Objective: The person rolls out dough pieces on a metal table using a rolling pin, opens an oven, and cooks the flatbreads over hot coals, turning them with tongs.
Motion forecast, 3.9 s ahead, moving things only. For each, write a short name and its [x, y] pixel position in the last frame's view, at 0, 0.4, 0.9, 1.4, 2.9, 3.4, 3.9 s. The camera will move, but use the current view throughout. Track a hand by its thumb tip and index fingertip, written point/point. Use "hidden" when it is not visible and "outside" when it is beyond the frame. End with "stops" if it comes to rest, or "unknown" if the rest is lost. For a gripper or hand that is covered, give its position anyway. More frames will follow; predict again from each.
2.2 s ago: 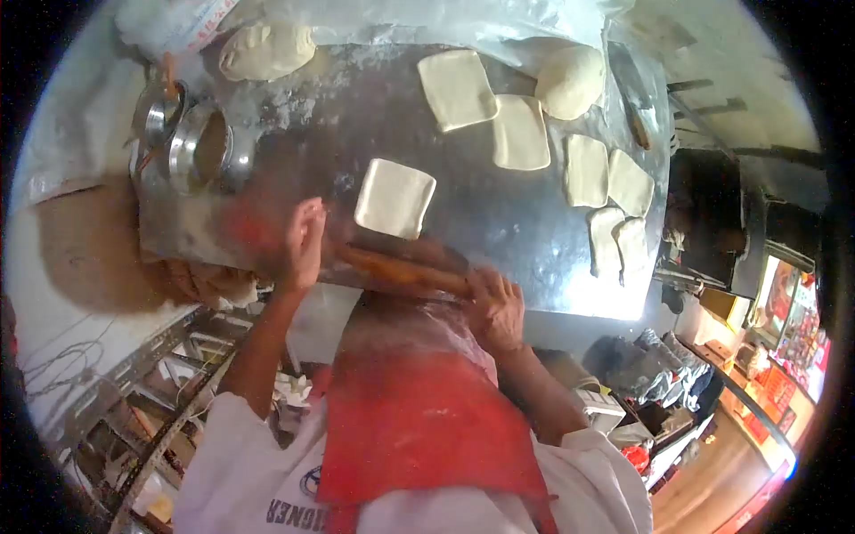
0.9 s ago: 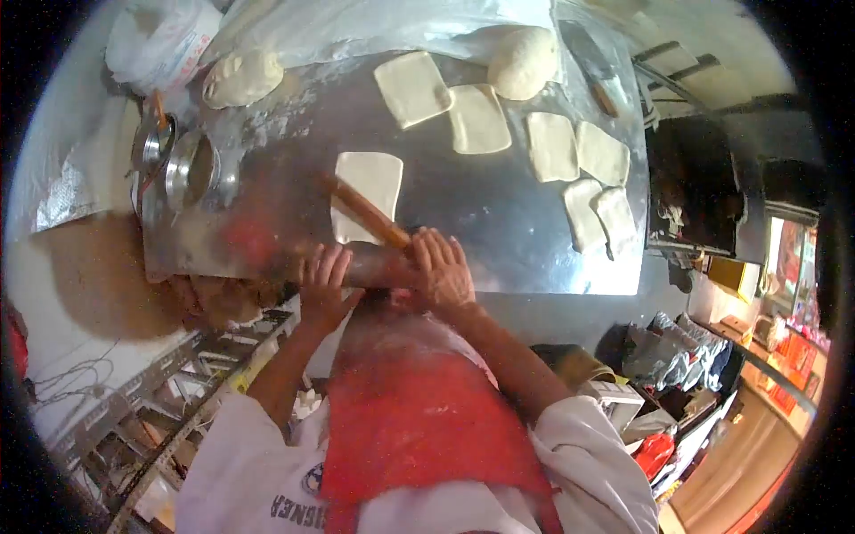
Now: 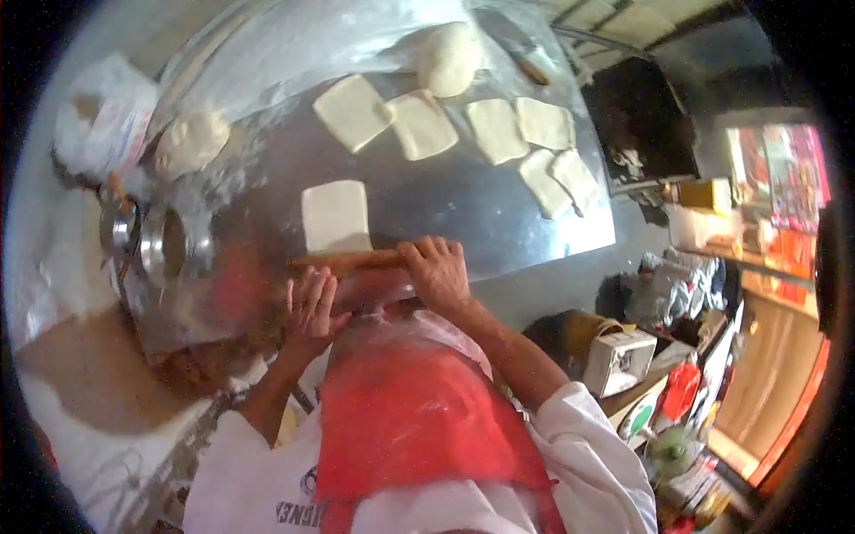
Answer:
wooden rolling pin: [367, 260] [424, 112] [424, 112] [424, 112] [424, 112] [424, 112] hidden
rectangular raw dough sheet: [576, 180] [576, 180] [576, 180] [590, 188] [503, 205] [503, 205] hidden
bamboo tongs: hidden hidden hidden hidden hidden [673, 186] [674, 265]
left hand: [349, 311]/[331, 272] [374, 282]/[365, 231] [550, 182]/[546, 160] [594, 184]/[586, 178] [582, 222]/[576, 207] [663, 217]/[659, 208] [698, 152]/[697, 144]
right hand: [410, 270]/[402, 238] [524, 247]/[545, 217] [606, 301]/[607, 294] [610, 258]/[606, 250] [657, 187]/[661, 177] [674, 193]/[673, 182] [671, 278]/[671, 277]

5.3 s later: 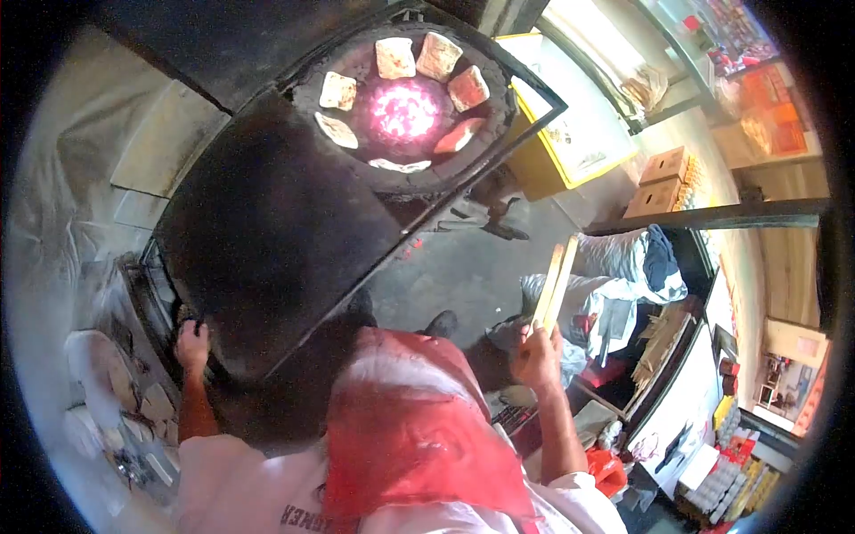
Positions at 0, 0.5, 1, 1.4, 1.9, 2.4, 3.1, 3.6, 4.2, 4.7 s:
bamboo tongs: [552, 294] [469, 203] [434, 148] [464, 155] [410, 187] [446, 174] [488, 108] [493, 131] [506, 94] [490, 113]
black metal oven lid: [274, 234] [247, 245] stops
toasted square flatbread: [399, 166] [399, 166] [390, 158] [419, 137] [398, 156] [385, 155] stops
left hand: [202, 326]/[194, 325] [329, 425]/[329, 427] [326, 380]/[336, 379] [349, 364]/[352, 363] [361, 369]/[360, 367] [359, 361]/[364, 358] [370, 360]/[373, 360] [369, 355]/[372, 353] [362, 349]/[366, 350] [363, 341]/[365, 341]
right hand: [535, 322]/[534, 317] [491, 235]/[504, 198] [450, 153]/[441, 141] [467, 166]/[472, 173] [400, 174]/[400, 197] [469, 172]/[459, 181] [504, 109]/[502, 104] [500, 134]/[517, 143] [512, 109]/[522, 106] [492, 94]/[474, 99]

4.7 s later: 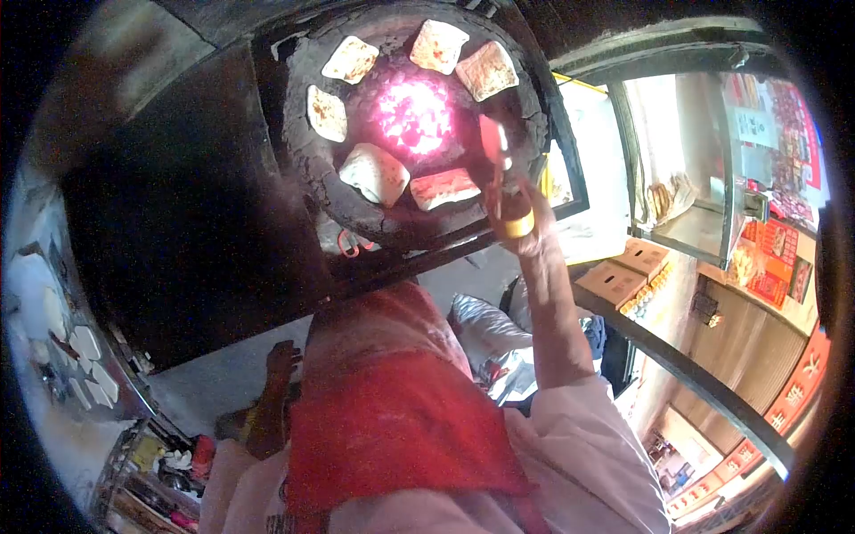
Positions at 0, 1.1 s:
bamboo tongs: [508, 195] [475, 162]
toasted square flatbread: [494, 140] [463, 128]
right hand: [523, 173]/[501, 171] [471, 186]/[503, 168]

